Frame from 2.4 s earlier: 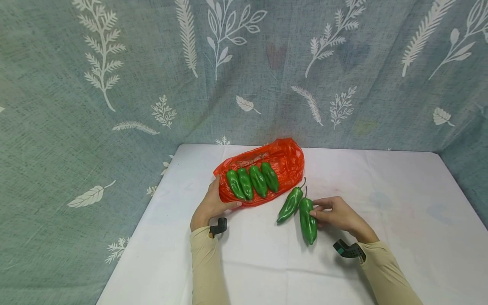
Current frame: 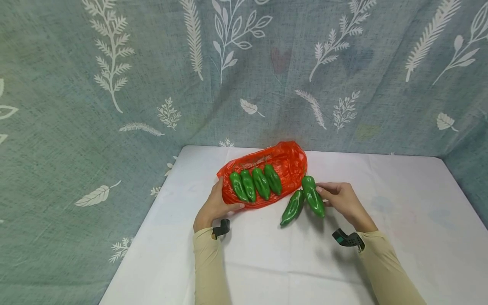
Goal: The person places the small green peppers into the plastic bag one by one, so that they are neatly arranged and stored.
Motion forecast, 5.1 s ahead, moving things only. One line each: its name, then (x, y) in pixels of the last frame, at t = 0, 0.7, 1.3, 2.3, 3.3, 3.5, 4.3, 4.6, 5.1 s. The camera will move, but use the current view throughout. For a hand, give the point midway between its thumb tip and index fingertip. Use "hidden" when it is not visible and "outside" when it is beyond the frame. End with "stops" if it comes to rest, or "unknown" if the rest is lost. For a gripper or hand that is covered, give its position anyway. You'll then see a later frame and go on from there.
green pepper: (313, 197) (309, 183) (303, 174) (289, 169) (287, 170) (287, 171) (285, 174) stops
right hand: (306, 186) (301, 173) (296, 164) (283, 160) (279, 163) (279, 164) (277, 167) stops

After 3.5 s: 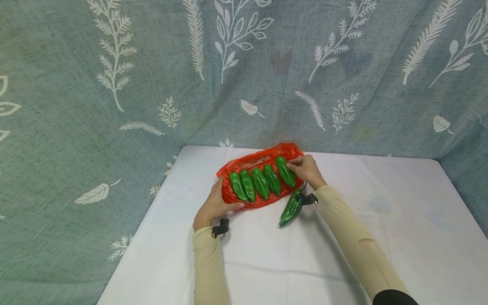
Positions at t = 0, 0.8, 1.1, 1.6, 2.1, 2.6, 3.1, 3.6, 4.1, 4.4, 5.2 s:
right hand: (278, 165) (276, 167) (276, 168) (275, 169) (274, 169) (274, 170) (276, 167) (281, 161) (292, 163) (297, 168) (302, 179)

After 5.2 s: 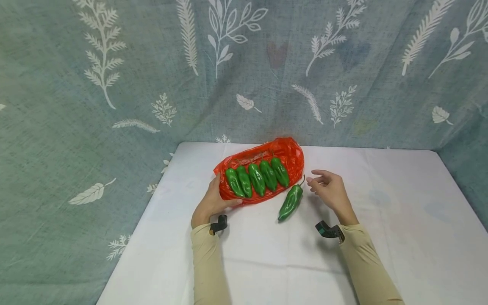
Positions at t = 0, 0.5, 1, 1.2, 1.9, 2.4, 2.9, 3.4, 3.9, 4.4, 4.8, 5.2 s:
right hand: (300, 175) (297, 182) (291, 188) (290, 189) (288, 191) (288, 192) (288, 194) (288, 194) (287, 194) (289, 193) stops

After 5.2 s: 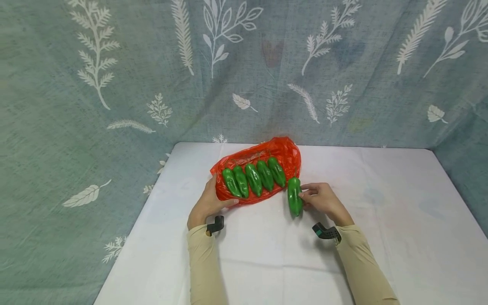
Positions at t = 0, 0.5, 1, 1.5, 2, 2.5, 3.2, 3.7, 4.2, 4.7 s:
green pepper: (295, 197) (296, 195) (297, 191) (297, 179) (293, 169) (290, 161) (286, 160) (287, 163) (288, 166) (287, 167)
right hand: (290, 192) (291, 190) (293, 186) (292, 173) (288, 164) (285, 156) (281, 155) (281, 157) (282, 161) (282, 163)

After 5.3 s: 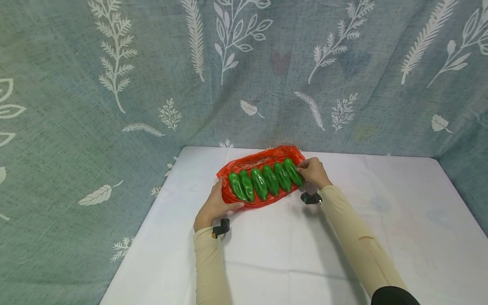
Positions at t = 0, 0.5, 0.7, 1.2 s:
right hand: (288, 168) (290, 166) (291, 163) (295, 156)

